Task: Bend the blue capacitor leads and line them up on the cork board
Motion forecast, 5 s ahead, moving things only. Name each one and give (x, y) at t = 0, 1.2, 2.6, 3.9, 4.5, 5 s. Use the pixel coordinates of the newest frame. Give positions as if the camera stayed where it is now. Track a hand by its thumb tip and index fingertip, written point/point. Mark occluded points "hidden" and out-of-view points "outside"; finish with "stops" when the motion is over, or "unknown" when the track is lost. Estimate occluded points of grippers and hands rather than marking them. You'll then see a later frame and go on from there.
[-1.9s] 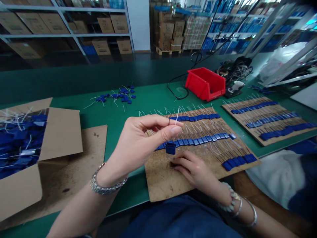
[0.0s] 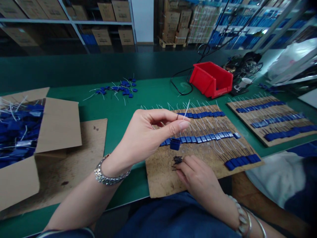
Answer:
blue capacitor: (175, 144) (183, 160) (185, 158) (183, 158) (188, 147) (195, 141)
short black sleeve: hidden (205, 129) (198, 135) (195, 132) (196, 122) (199, 129)
left hand: (192, 125)/(190, 124) (203, 140)/(193, 149) (205, 142)/(194, 151) (204, 141)/(196, 149) (196, 127)/(190, 120) (198, 133)/(194, 128)
right hand: (179, 169)/(178, 171) (212, 126)/(209, 125) (200, 136)/(201, 134) (200, 136)/(197, 115) (181, 152)/(177, 147) (189, 145)/(184, 138)

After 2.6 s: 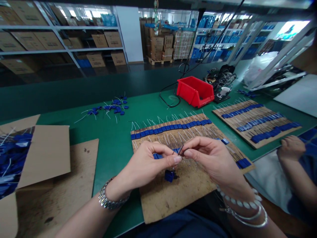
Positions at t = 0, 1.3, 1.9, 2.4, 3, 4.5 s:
blue capacitor: (169, 176) (166, 177) (171, 166) (180, 158) (173, 164) (211, 183)
short black sleeve: (181, 150) (178, 148) (176, 139) (183, 144) hidden hidden
left hand: (185, 158)/(179, 167) (185, 157)/(181, 165) (176, 144)/(171, 137) (181, 148)/(178, 143) (178, 146)/(172, 149) (182, 149)/(176, 142)
right hand: (183, 151)/(183, 149) (181, 152)/(177, 132) (169, 168)/(165, 164) (175, 161)/(171, 153) (171, 167)/(169, 157) (206, 185)/(210, 179)

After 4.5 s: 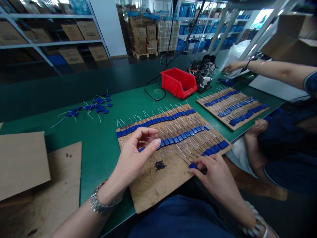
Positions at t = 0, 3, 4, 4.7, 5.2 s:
blue capacitor: hidden (108, 181) (137, 185) (132, 191) (133, 192)
left hand: (161, 139)/(157, 134) (112, 183)/(106, 181) (131, 171)/(131, 177) (129, 176)/(129, 179) (132, 175)/(132, 180)

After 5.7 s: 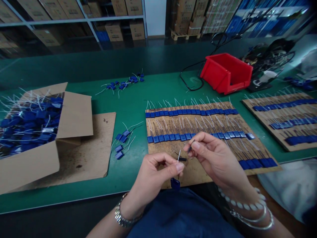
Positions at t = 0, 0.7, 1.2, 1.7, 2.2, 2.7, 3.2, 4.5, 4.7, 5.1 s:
blue capacitor: (175, 184) (170, 183) (168, 185) (169, 184) (169, 187) (170, 182) (169, 163) (179, 158) stops
short black sleeve: (190, 149) (181, 148) (179, 154) (179, 154) (182, 154) (178, 153) hidden (173, 146) (172, 147) (173, 149)
left hand: (185, 164)/(180, 173) (185, 164)/(177, 166) (182, 164)/(176, 168) (181, 163)/(175, 167) (184, 167)/(177, 170) (181, 164)/(174, 165) (170, 146)/(167, 145) (170, 146)/(166, 151) (171, 148)/(165, 153) (177, 153)/(174, 146)
right hand: (191, 144)/(191, 147) (184, 143)/(185, 145) (180, 147)/(181, 149) (188, 137)/(190, 139) (184, 140)/(188, 142) (179, 150)/(174, 140) (171, 166)/(172, 167) (180, 160)/(179, 159) stops

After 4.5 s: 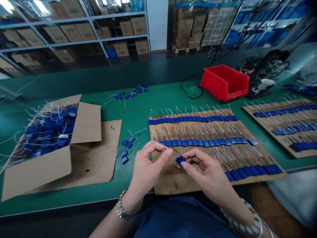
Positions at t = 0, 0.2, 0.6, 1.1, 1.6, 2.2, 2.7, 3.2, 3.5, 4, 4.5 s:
blue capacitor: (180, 161) (180, 163) (181, 163) (182, 166) (190, 169) (228, 179) (216, 179) stops
blue capacitor: (124, 160) (124, 160) (124, 160) (124, 160) (124, 160) (124, 160) (124, 160) (125, 160) (128, 163) (148, 171) hidden
left hand: (172, 149)/(168, 155) (172, 152)/(167, 156) (178, 157)/(175, 150) (176, 154)/(172, 159) (186, 161)/(183, 156) (179, 160)/(170, 150) (159, 169)/(153, 164) (129, 166)/(123, 162) (128, 166)/(125, 165) (150, 172)/(145, 167) (179, 171)/(177, 170)
right hand: (182, 163)/(181, 162) (181, 163)/(180, 162) (181, 164)/(180, 163) (184, 168)/(181, 165) (188, 172)/(187, 168) (224, 180)/(228, 182) (210, 179)/(221, 178) unknown

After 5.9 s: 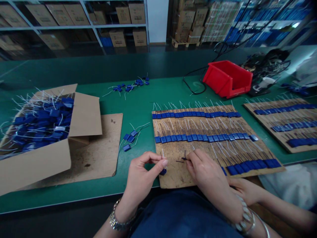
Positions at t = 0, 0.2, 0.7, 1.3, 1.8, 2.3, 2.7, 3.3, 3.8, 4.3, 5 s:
blue capacitor: (163, 172) (164, 172) (171, 173) (192, 181) (189, 179) (189, 180) (190, 182) (190, 184) (190, 181) (189, 181) (191, 183)
short black sleeve: hidden hidden (193, 153) (201, 143) (200, 140) (200, 141) (202, 140) (203, 143) (201, 144) (196, 152) (199, 159)
left hand: (166, 160)/(163, 163) (168, 160)/(164, 163) (175, 160)/(170, 163) (198, 166)/(190, 165) (193, 160)/(186, 165) (194, 161)/(187, 166) (195, 162)/(188, 168) (194, 163)/(187, 169) (192, 161)/(186, 166) (193, 161)/(187, 167) (196, 164)/(191, 167)
right hand: (189, 161)/(189, 163) (190, 160)/(189, 162) (193, 156)/(194, 156) (198, 147)/(199, 148) (198, 144)/(199, 147) (198, 146)/(199, 148) (199, 145)/(201, 148) (200, 148)/(202, 150) (197, 149)/(198, 152) (199, 146)/(201, 145) (195, 150)/(198, 150)

